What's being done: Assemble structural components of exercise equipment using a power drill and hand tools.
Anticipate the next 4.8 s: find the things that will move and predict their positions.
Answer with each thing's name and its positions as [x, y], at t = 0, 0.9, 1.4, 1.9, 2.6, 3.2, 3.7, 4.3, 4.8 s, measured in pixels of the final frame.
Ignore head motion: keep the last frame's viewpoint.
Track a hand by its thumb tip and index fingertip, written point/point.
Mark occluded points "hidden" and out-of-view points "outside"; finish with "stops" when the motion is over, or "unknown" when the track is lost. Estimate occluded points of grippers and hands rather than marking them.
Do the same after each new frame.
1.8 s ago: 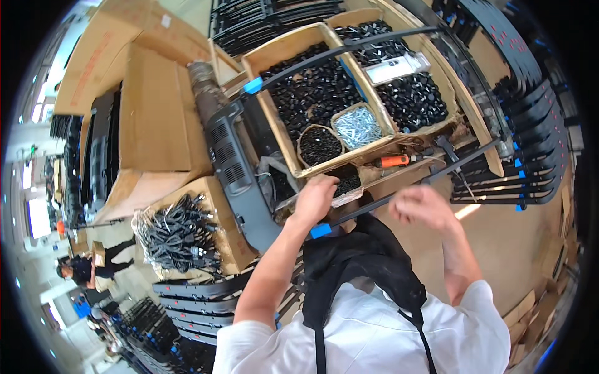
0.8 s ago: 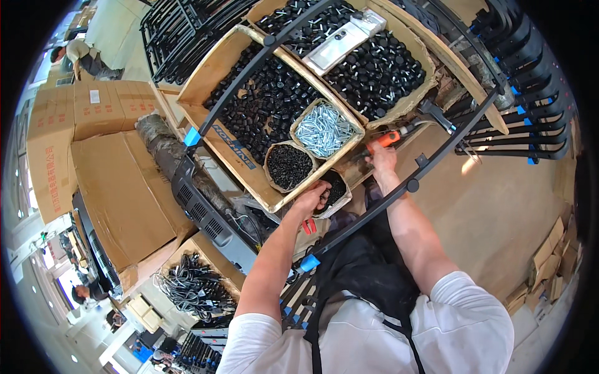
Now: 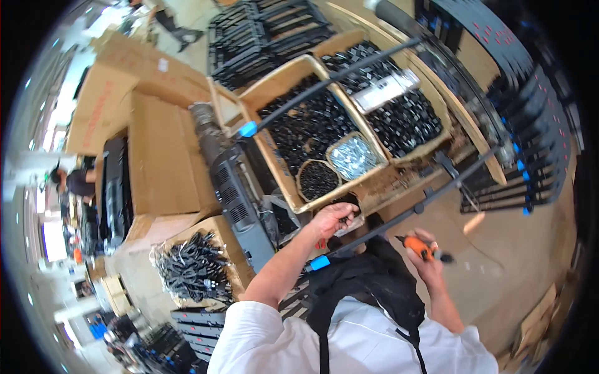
orange pneumatic screwdriver: [420, 249] [344, 206] [287, 227] [241, 230] [221, 223] [215, 217] [213, 221] [213, 229] [213, 226]
handful of small black screws: [343, 220] [315, 220] [286, 232] [264, 232] hidden hidden hidden hidden hidden
left hand: [349, 206]/[354, 210] [302, 207]/[309, 204] [269, 223]/[277, 219] [250, 226]/[255, 220] [253, 263]/[254, 254] [257, 249]/[255, 251] stops
right hand: [407, 254]/[417, 233] [333, 215]/[322, 182] [285, 238]/[273, 211] [243, 243]/[230, 220] [226, 234]/[212, 214] [222, 228]/[209, 210] [222, 230]/[208, 216] [222, 236]/[212, 228] [223, 233]/[210, 223]

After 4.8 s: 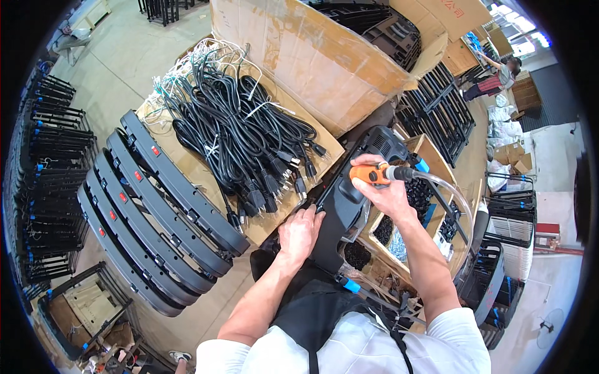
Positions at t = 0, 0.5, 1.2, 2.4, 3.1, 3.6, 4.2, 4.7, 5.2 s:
orange pneumatic screwdriver: [372, 175] [416, 257] [403, 306] [377, 313] [378, 299] [365, 297] [360, 294] [361, 305] [356, 305]
handful of small black screws: hidden [334, 270] hidden [323, 288] hidden hidden [304, 288] [311, 280] [311, 276]
left hand: [322, 215]/[313, 208] [337, 257]/[343, 256] [349, 287]/[351, 293] [327, 273]/[332, 279] [325, 256]/[336, 247] [322, 256]/[333, 247] [310, 276]/[314, 278] [314, 260]/[319, 268] [311, 256]/[317, 260]
right hand: [355, 183]/[358, 161] [405, 259]/[416, 235] [389, 308]/[404, 289] [359, 314]/[378, 296] [361, 300]/[377, 280] [348, 297]/[359, 279] [344, 295]/[351, 281] [344, 306]/[357, 287] [337, 304]/[348, 286]

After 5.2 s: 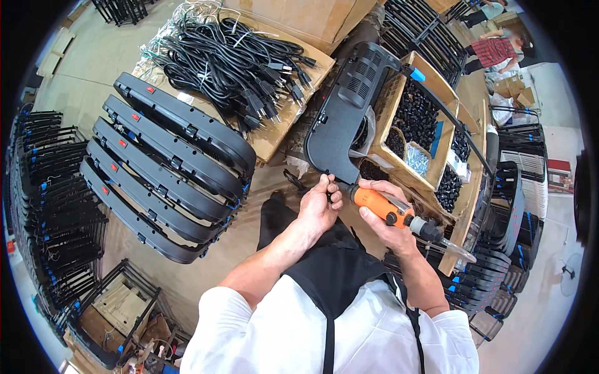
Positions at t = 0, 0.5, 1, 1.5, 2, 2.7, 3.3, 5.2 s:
orange pneumatic screwdriver: [384, 208] [382, 203] [365, 185] [363, 184] [362, 180] [398, 150] [372, 141] [457, 100]
handful of small black screws: [329, 196] [333, 196] hidden hidden hidden [325, 164] [325, 160] [397, 110]
left hand: [325, 174]/[333, 178] [326, 173]/[335, 181] [322, 188]/[319, 208] [313, 193]/[315, 209] [320, 198]/[326, 198] [317, 142]/[327, 146] [317, 139]/[326, 141] [396, 93]/[404, 97]
right hand: [362, 211]/[370, 185] [360, 205]/[370, 179] [347, 190]/[350, 167] [345, 189]/[347, 171] [343, 188]/[344, 165] [380, 160]/[380, 131] [352, 150]/[352, 122] [441, 101]/[446, 84]

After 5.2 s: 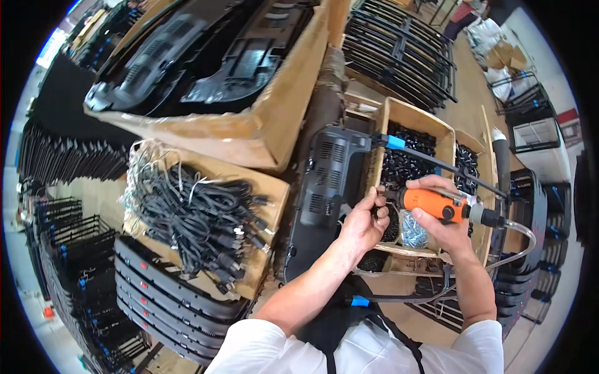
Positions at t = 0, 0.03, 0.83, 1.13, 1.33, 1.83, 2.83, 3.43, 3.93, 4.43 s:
orange pneumatic screwdriver: [436, 206] [439, 201] [407, 127] [401, 128] [402, 130] [400, 126] [390, 114] [376, 112] [375, 111] [386, 133]
handful of small black screws: [374, 211] [379, 207] [373, 196] [372, 190] [372, 184] [373, 173] [376, 164] [370, 188] [360, 187] [346, 168]
left hand: [371, 190]/[381, 190] [374, 186]/[385, 186] [369, 179]/[379, 180] [370, 170]/[379, 170] [369, 164]/[377, 164] [365, 152]/[373, 153] [366, 147]/[378, 146] [364, 169]/[375, 169] [353, 165]/[362, 169] [330, 151]/[340, 151]
right hand: [414, 214]/[421, 184] [418, 208]/[425, 178] [393, 134]/[393, 115] [389, 138]/[388, 124] [389, 138]/[388, 124] [388, 136]/[387, 119] [373, 125]/[374, 101] [361, 126]/[359, 111] [361, 125]/[358, 111] [367, 147]/[363, 116]

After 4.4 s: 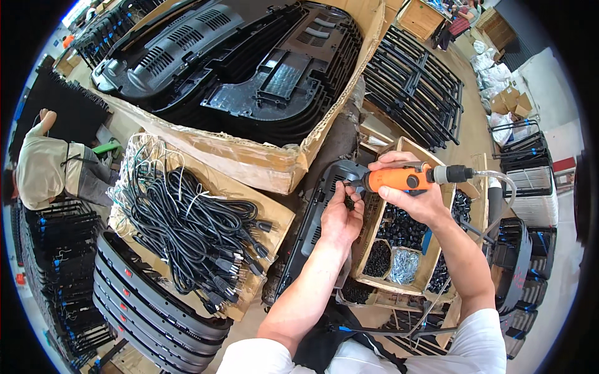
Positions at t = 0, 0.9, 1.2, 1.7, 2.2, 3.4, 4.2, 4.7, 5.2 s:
black vented plastic cover: [311, 237] [311, 237] [311, 237] [311, 237] [311, 237] [311, 237] [319, 238] [287, 339] hidden
orange pneumatic screwdriver: [401, 179] [361, 170] [353, 168] [352, 163] [355, 155] [388, 297] stops
black tubular frame with blue clips: [454, 220] [454, 220] [454, 220] [454, 220] [454, 220] [454, 220] [432, 197] [561, 192] outside
handful of small black screws: [349, 202] [344, 200] [354, 228] [353, 261] [330, 269] hidden hidden hidden hidden
left hand: [335, 183]/[345, 184] [331, 184]/[340, 182] [347, 213]/[356, 210] [349, 249]/[356, 243] [330, 256]/[338, 254] [371, 318]/[350, 314] [348, 316]/[343, 315] [336, 367]/[335, 358] outside
right hand: [383, 192]/[383, 159] [344, 183]/[345, 158] [337, 181]/[335, 163] [336, 178]/[336, 162] [339, 177]/[343, 152] [378, 309]/[373, 307] [416, 172]/[418, 183] [553, 203]/[543, 195] unknown

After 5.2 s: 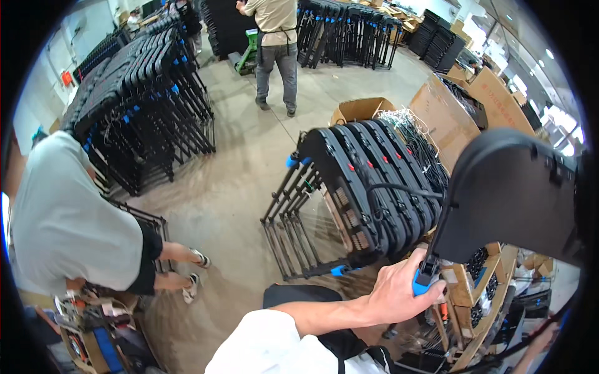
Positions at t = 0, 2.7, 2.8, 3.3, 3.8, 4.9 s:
black tubular frame with blue clips: hidden outside outside outside outside [501, 270]
left hand: [440, 283]/[433, 260] [340, 313]/[335, 314] [373, 331]/[368, 331] outside outside [418, 229]/[414, 219]

